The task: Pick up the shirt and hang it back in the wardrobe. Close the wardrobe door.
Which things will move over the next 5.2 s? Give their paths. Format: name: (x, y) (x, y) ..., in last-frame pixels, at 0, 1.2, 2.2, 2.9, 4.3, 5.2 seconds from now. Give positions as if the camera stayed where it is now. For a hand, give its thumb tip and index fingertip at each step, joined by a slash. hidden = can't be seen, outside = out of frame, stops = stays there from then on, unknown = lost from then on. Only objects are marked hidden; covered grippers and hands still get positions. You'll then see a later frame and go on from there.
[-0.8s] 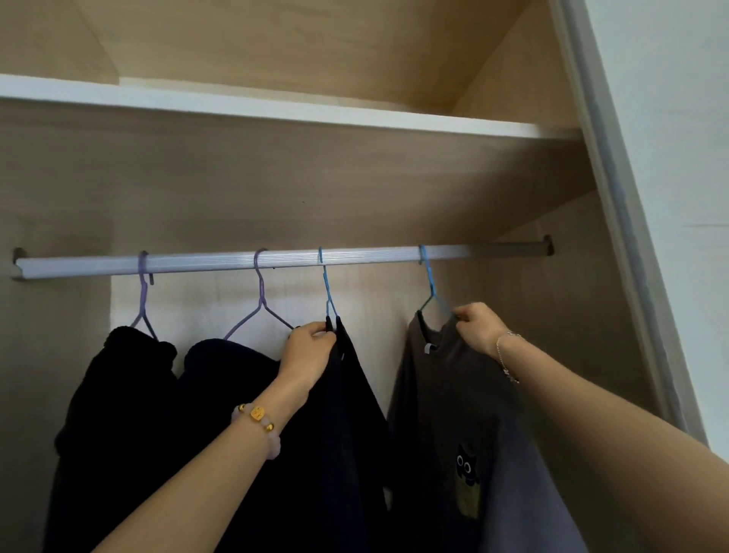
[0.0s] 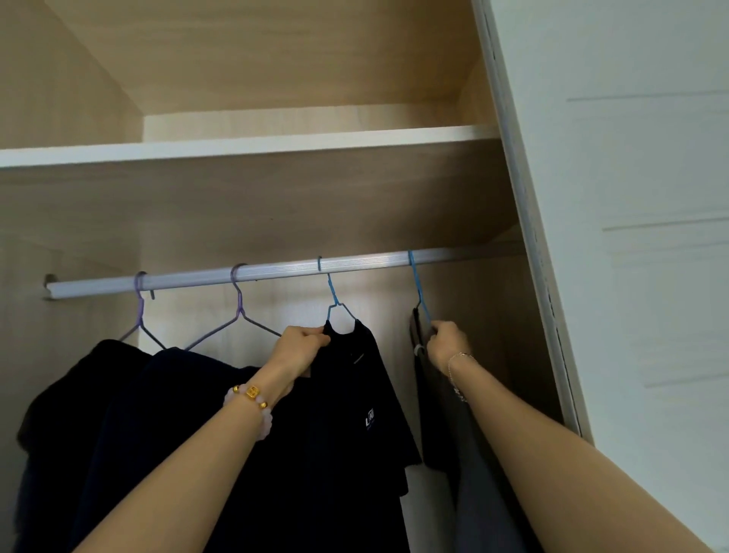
gray owl-print shirt on blue hanger: (465, 445) (438, 450) (454, 458) (450, 468) outside hidden
black T-shirt on blue hanger: (359, 433) (297, 479) (297, 479) (297, 479) (297, 479) hidden
dark navy garment on purple hanger: (177, 422) (227, 473) (227, 485) (214, 499) outside hidden
white sliding wardrobe door: (638, 251) (638, 251) (638, 251) (638, 251) (659, 511) outside
left hand: (328, 340)/(338, 332) (208, 354)/(215, 349) (197, 355)/(205, 351) (222, 338)/(216, 314) outside outside
right hand: (435, 338)/(427, 333) (428, 336)/(428, 322) (435, 335)/(434, 318) (429, 341)/(430, 318) outside outside

